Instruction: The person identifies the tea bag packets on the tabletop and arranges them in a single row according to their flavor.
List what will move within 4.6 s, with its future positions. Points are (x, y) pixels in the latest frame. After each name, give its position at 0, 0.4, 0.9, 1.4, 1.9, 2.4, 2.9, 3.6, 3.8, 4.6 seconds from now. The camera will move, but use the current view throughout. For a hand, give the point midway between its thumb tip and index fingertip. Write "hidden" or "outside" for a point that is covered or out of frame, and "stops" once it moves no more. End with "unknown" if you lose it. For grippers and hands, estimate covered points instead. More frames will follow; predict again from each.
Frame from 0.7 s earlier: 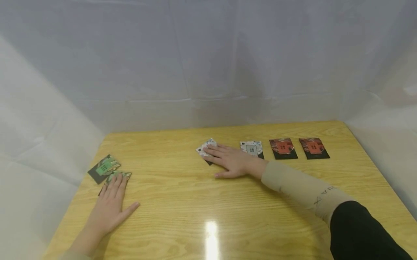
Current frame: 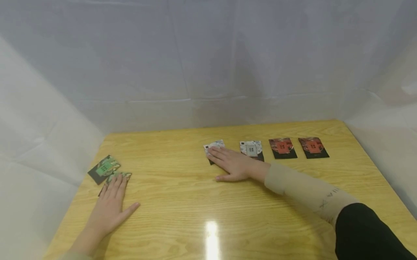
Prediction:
green and black tea bag packet: (115, 184) (115, 184) (115, 184) (116, 184) (127, 182) (152, 170) (180, 159) (191, 156) stops

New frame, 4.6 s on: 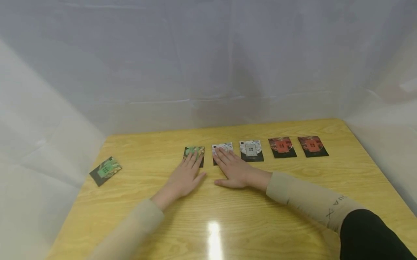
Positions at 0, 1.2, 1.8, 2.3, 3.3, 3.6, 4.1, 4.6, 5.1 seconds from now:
green and black tea bag packet: (106, 171) (106, 171) (106, 171) (106, 171) (106, 171) (106, 171) (108, 170) (128, 164) (148, 162)
left hand: (199, 162) (200, 162) (190, 161) (162, 161) (118, 166) (116, 172) (122, 170) (139, 165) (158, 162)

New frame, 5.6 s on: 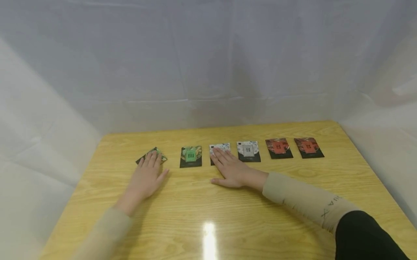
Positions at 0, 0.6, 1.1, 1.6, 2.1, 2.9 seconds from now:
left hand: (160, 160) (151, 166) (155, 166) (161, 162) (168, 159) (168, 159)

